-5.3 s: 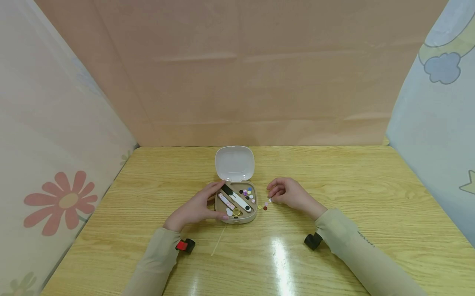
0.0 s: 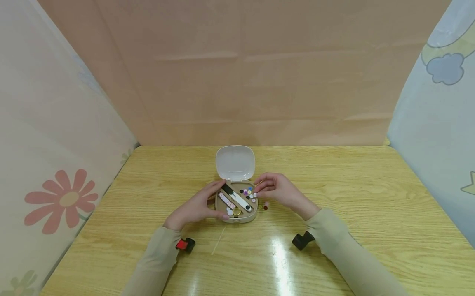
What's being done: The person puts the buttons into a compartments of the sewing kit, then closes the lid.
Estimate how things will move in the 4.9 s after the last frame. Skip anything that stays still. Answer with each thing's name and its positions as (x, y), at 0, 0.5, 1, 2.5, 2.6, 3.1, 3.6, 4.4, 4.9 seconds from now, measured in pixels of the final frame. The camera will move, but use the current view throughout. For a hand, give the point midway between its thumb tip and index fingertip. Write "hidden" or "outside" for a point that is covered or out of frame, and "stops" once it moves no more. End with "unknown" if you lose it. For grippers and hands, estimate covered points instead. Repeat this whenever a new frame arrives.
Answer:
right hand: (259, 191) (257, 193) (258, 192) (271, 194) (271, 194) (271, 197) (271, 199) stops

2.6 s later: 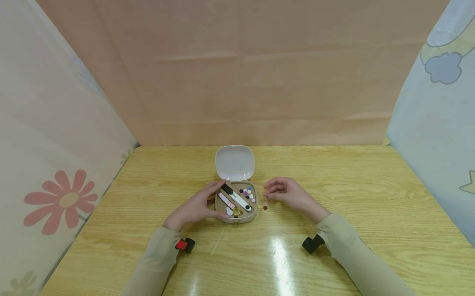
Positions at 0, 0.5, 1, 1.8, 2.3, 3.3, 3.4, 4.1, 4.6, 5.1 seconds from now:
light pink button: (266, 203) (266, 203) (266, 203) (265, 203) (265, 204) (267, 203) (267, 203) (270, 199) (268, 196) (263, 193)

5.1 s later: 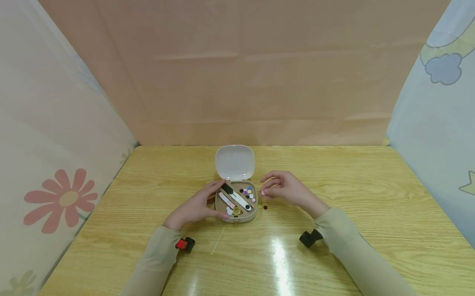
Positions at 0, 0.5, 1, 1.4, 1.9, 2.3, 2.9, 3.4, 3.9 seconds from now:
light pink button: (263, 192) (255, 190) (249, 187) (245, 185) (243, 184) (244, 184) (237, 188) stops
right hand: (266, 188) (258, 187) (252, 183) (249, 181) (247, 181) (248, 181) (251, 180) (257, 180) (265, 183)

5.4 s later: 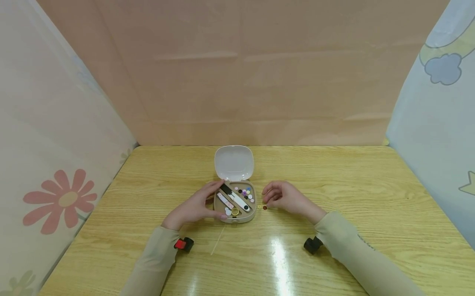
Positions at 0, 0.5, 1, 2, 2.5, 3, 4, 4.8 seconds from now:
dark red button: (265, 207) (265, 207) (265, 208) (266, 206) (268, 204) (269, 203) (266, 195) (257, 190)
right hand: (269, 202) (268, 204) (268, 205) (268, 205) (270, 201) (271, 200) (269, 190) (260, 186)

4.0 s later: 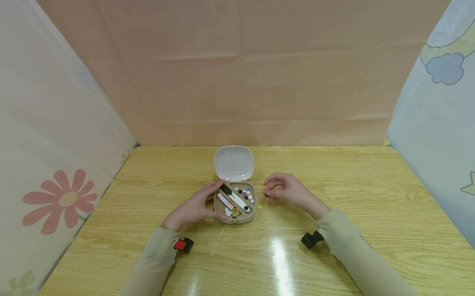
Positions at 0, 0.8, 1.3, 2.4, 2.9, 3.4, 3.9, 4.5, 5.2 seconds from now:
dark red button: (266, 196) (257, 191) (249, 187) (244, 185) (244, 192) stops
right hand: (269, 190) (260, 186) (252, 183) (249, 182) (250, 182) (253, 181) (259, 182) (266, 191) (265, 202)

